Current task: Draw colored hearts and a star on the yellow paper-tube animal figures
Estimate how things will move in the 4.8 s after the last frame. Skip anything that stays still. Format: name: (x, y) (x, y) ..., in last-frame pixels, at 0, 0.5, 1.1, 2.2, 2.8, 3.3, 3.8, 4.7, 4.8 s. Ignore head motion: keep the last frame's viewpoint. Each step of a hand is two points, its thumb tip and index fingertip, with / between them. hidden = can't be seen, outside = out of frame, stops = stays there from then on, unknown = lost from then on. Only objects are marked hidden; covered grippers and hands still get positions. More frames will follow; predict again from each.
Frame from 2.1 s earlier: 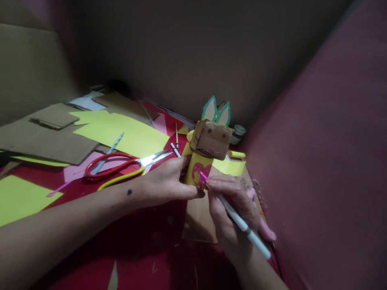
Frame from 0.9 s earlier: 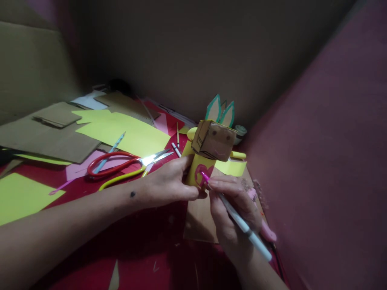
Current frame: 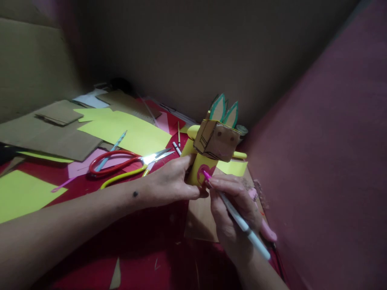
white marker with pink tip: (236, 215) (237, 219) (238, 218) (240, 217) (242, 221) (243, 218) stops
right hand: (211, 189)/(208, 185) (211, 196)/(207, 192) (211, 190)/(207, 192) (215, 192)/(210, 191) (213, 191)/(208, 196) (217, 191)/(214, 193) (219, 192)/(214, 194) (216, 191)/(211, 201) (217, 191)/(214, 196)

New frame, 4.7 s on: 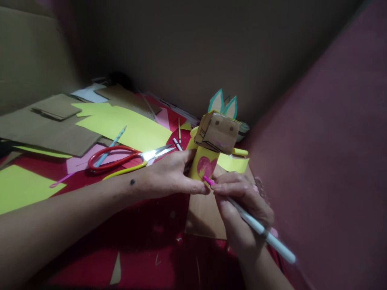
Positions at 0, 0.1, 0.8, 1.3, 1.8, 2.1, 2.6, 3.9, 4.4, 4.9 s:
white marker with pink tip: (249, 218) (248, 216) (245, 211) (245, 211) (246, 214) (247, 216) (251, 221) (246, 215) (248, 217) (248, 218)
right hand: (218, 187)/(212, 197) (218, 187)/(215, 192) (218, 185)/(215, 183) (218, 185)/(214, 184) (217, 188)/(214, 193) (216, 187)/(212, 191) (216, 188)/(216, 201) (216, 188)/(211, 192) (217, 190)/(213, 194) (215, 189)/(212, 196)

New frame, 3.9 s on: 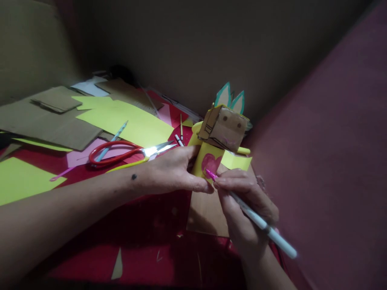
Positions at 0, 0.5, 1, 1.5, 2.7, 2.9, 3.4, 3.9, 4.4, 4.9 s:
white marker with pink tip: (252, 213) (253, 215) (254, 216) (251, 212) (253, 215) (251, 212) (250, 212) (255, 216) (253, 216) (259, 218)
right hand: (220, 185)/(215, 189) (221, 187)/(217, 191) (219, 187)/(216, 193) (220, 184)/(217, 188) (220, 184)/(216, 192) (220, 184)/(216, 189) (220, 184)/(215, 187) (222, 186)/(217, 194) (219, 186)/(216, 192) (224, 187)/(219, 196)

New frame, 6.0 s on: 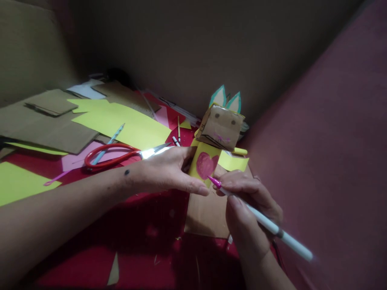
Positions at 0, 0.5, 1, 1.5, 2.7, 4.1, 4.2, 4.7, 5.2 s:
white marker with pink tip: (260, 217) (257, 219) (258, 218) (259, 214) (257, 210) (246, 209) (246, 209) (245, 210) (242, 209)
left hand: (213, 197)/(219, 170) (215, 193)/(213, 174) (214, 196)/(214, 173) (212, 195)/(220, 172) (205, 195)/(221, 171) (207, 195)/(215, 171) (210, 193)/(212, 172) (211, 193)/(211, 173) (210, 193)/(208, 173)
right hand: (230, 194)/(224, 189) (225, 193)/(218, 196) (225, 190)/(220, 195) (230, 187)/(227, 185) (228, 185)/(227, 179) (217, 186)/(218, 180) stops

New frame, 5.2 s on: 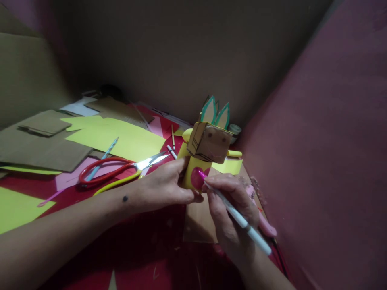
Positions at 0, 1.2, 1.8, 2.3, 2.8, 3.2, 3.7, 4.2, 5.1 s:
white marker with pink tip: (234, 212) (237, 216) (236, 217) (234, 220) (237, 219) (239, 216) (239, 221) (240, 221) (234, 216)
right hand: (209, 193)/(206, 185) (212, 194)/(208, 187) (211, 195)/(204, 191) (207, 193)/(200, 196) (211, 195)/(205, 197) (215, 193)/(209, 191) (215, 197)/(205, 198) (213, 194)/(204, 203) (208, 195)/(202, 189)

